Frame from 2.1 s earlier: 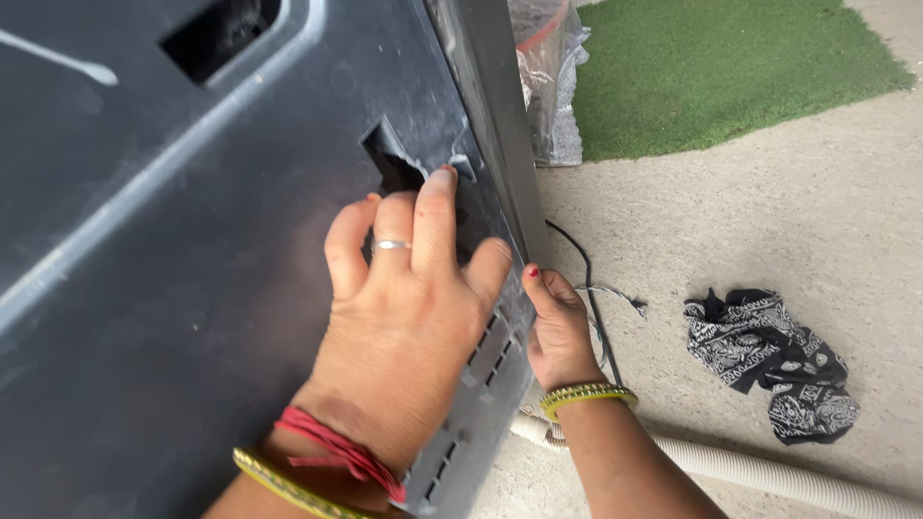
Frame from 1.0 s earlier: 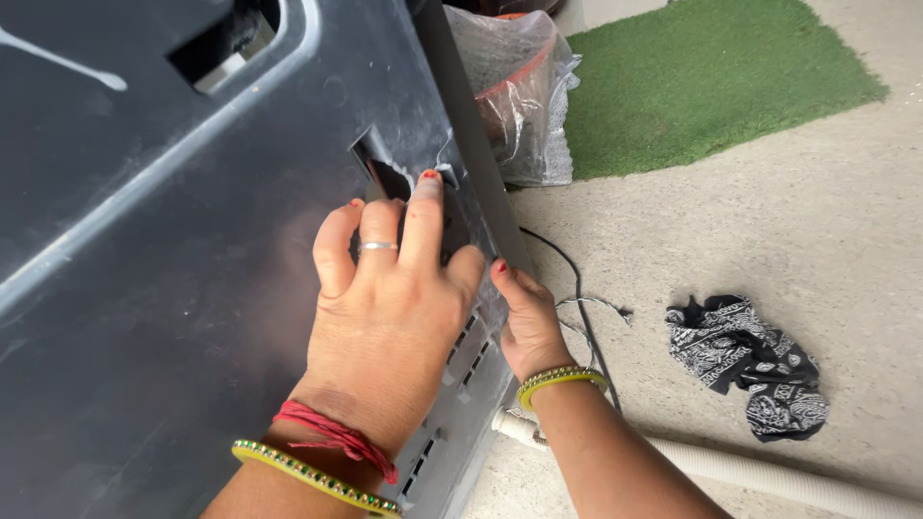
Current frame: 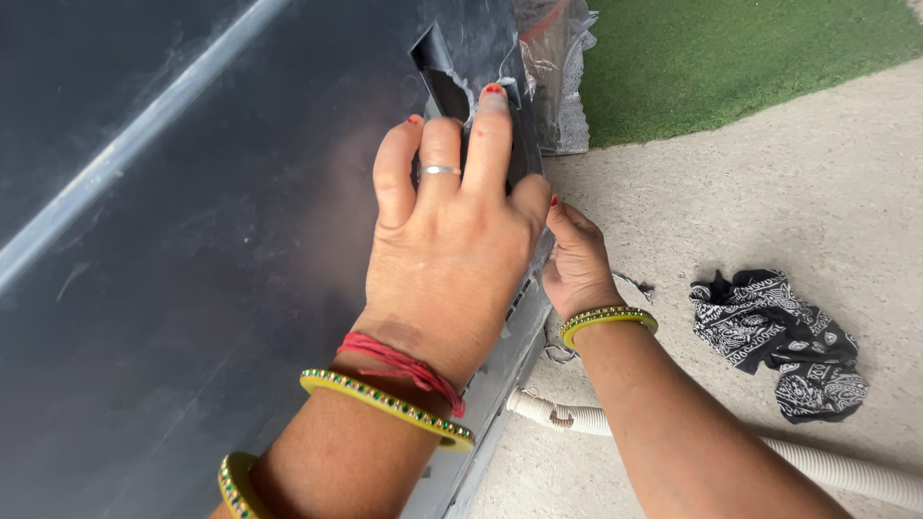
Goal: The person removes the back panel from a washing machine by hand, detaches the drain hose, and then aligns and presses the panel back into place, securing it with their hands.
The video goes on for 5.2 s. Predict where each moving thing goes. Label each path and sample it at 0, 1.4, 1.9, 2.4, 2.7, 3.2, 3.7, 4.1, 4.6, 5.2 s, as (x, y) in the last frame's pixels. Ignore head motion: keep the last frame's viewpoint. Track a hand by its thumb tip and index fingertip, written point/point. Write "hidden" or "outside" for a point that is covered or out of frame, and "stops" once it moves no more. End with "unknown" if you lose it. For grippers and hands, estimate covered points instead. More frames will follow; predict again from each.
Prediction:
dark grey washing machine back panel: (195, 231) (235, 214) (230, 217) (241, 223) (233, 221) (212, 226) (211, 293) (190, 268) (215, 256) (241, 229)
left hand: (515, 217)/(511, 212) (462, 260)/(475, 240) (478, 240)/(494, 218) (458, 236)/(480, 211) (448, 245)/(473, 213) (447, 250)/(468, 205) (523, 251)/(522, 218) (456, 241)/(470, 209) (475, 260)/(494, 212) (550, 254)/(536, 208)
right hand: (554, 199)/(535, 195) (536, 248)/(531, 250) (544, 297)/(541, 287) (551, 312)/(541, 298) (546, 313)/(538, 299) (544, 329)/(541, 303) (520, 336)/(526, 320) (550, 346)/(549, 308) (565, 292)/(552, 277) (527, 299)/(529, 287)

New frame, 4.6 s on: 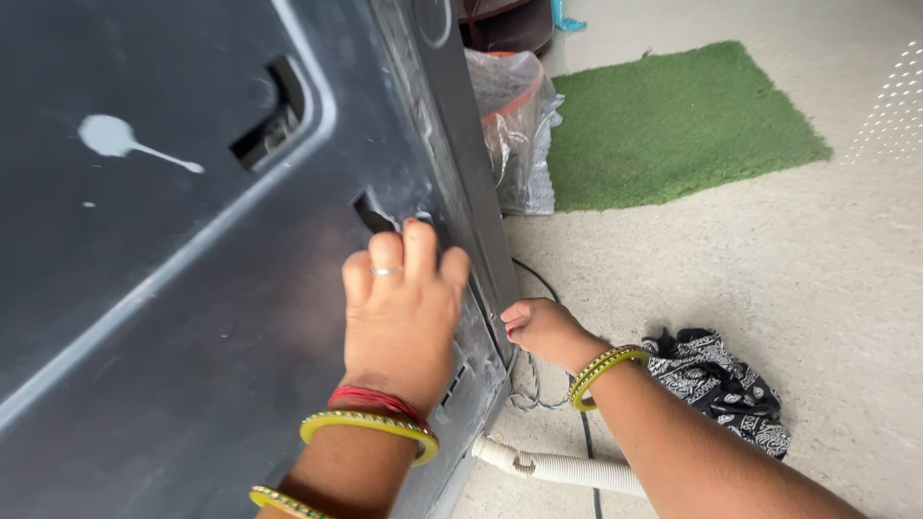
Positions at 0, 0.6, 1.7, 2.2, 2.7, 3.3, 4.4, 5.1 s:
dark grey washing machine back panel: (202, 296) (230, 274) (201, 320) (202, 323) (192, 315) (221, 294) (245, 264) (237, 284)
left hand: (429, 310)/(446, 272) (490, 306)/(479, 270) (416, 317)/(421, 284) (422, 285)/(425, 263) (370, 349)/(380, 307) (335, 417)/(347, 364) (382, 421)/(389, 388) (398, 435)/(396, 382)
right hand: (514, 336)/(504, 322) (479, 341)/(482, 330) (470, 348)/(480, 326) (451, 371)/(466, 372) (448, 361)/(464, 357) (418, 404)/(426, 402) (419, 355)/(407, 368) (415, 372)/(415, 376)

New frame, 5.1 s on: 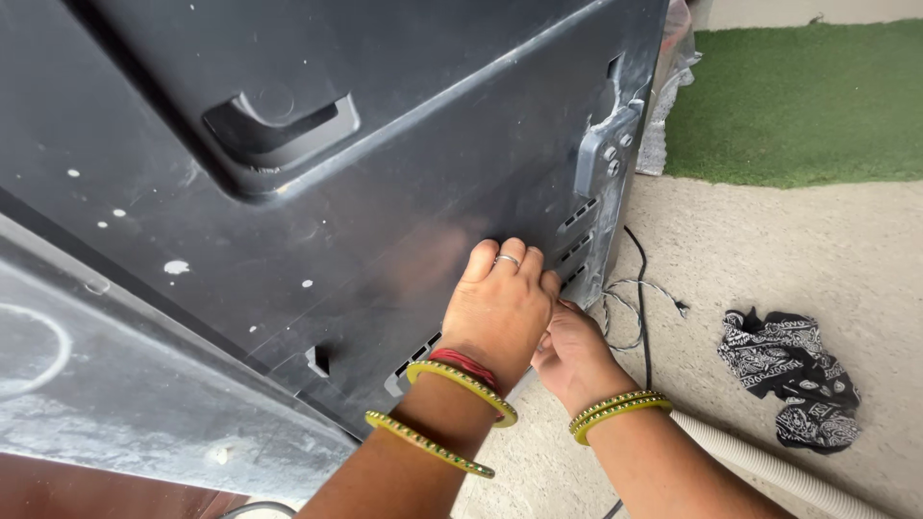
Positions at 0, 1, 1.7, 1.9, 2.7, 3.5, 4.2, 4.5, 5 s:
dark grey washing machine back panel: (411, 166) (465, 153) (465, 159) (470, 155) (490, 153) (488, 154) (496, 145) (477, 155) (449, 179)
dark grey power cord: (648, 368) (648, 368) (648, 368) (648, 368) (648, 368) (364, 396) (339, 381) (301, 437) (121, 518)
left hand: (528, 329)/(535, 284) (417, 437)/(378, 447) (411, 435)/(367, 439) (417, 436)/(376, 440) (433, 398)/(425, 375) (372, 448)/(358, 360) (368, 418)/(366, 395) (375, 486)/(315, 419) (355, 386)/(342, 385)
right hand: (533, 290)/(533, 293) (506, 287)/(507, 287) (506, 287)/(505, 292) (502, 286)/(503, 292) (515, 272)/(518, 279) (510, 255)/(518, 273) (514, 257)/(520, 272) (521, 242)/(527, 274) (523, 244)/(527, 277)

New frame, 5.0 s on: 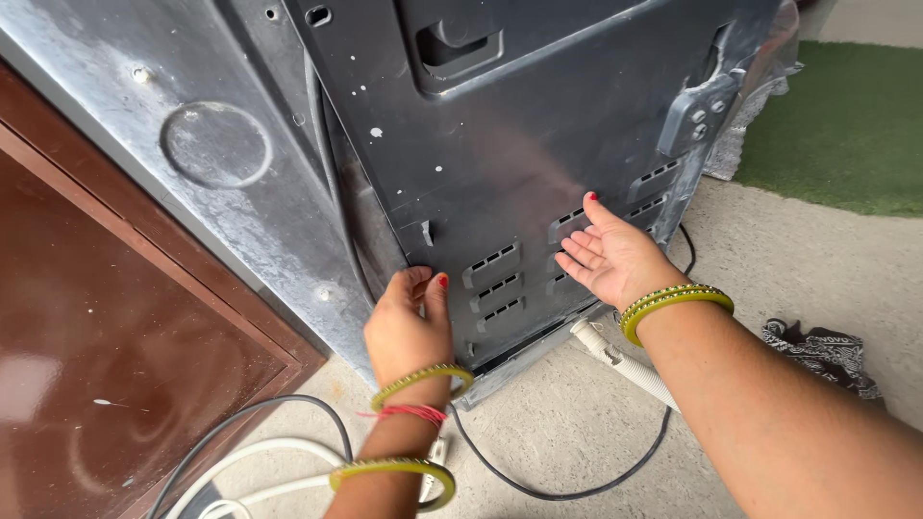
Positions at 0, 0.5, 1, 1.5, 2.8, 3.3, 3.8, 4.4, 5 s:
dark grey washing machine back panel: (541, 123) (544, 104) (568, 87) (540, 128) (554, 108) (552, 98) (524, 106) (507, 125) (496, 124)
left hand: (440, 275)/(427, 276) (428, 275)/(401, 244) (448, 235)/(415, 237) (424, 256)/(424, 268) (458, 288)/(427, 271) (432, 324)/(437, 313) (427, 328)/(430, 321) (422, 340)/(420, 335) (433, 348)/(418, 353)
right hand: (590, 193)/(582, 229) (518, 204)/(570, 156) (546, 179)/(596, 143) (548, 192)/(616, 175) (556, 218)/(617, 181) (571, 213)/(606, 223) (556, 245)/(606, 223) (553, 240)/(599, 218) (558, 245)/(589, 221)

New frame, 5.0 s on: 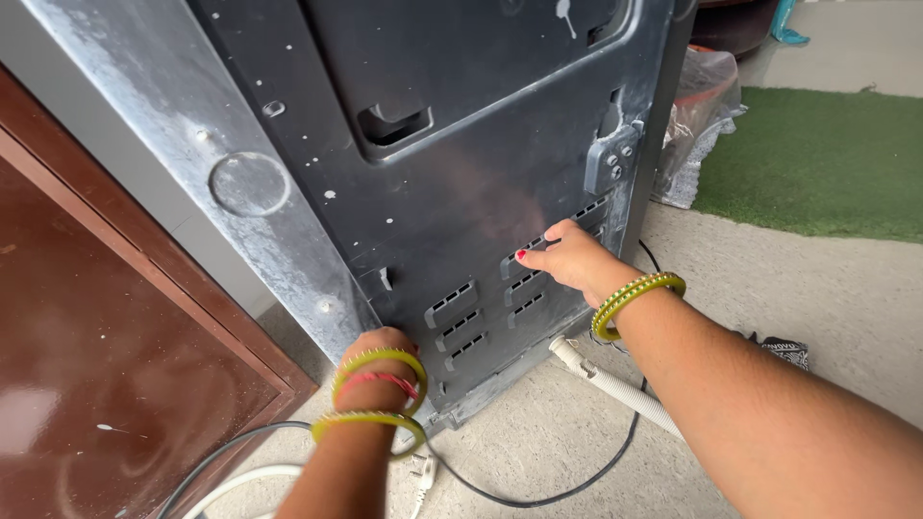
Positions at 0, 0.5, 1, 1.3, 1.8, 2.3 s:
dark grey washing machine back panel: (461, 159) (457, 159) (435, 170) (436, 165) (442, 177) (444, 158)
left hand: (414, 355)/(401, 360) (526, 259)/(535, 244) (578, 228)/(598, 199) (605, 187)/(628, 154) (620, 189)/(631, 164) (615, 181)/(625, 155)
right hand: (519, 258)/(549, 238) (565, 247)/(576, 235) (596, 271)/(619, 256) (599, 282)/(627, 273) (599, 285)/(603, 270) (576, 269)/(588, 271)

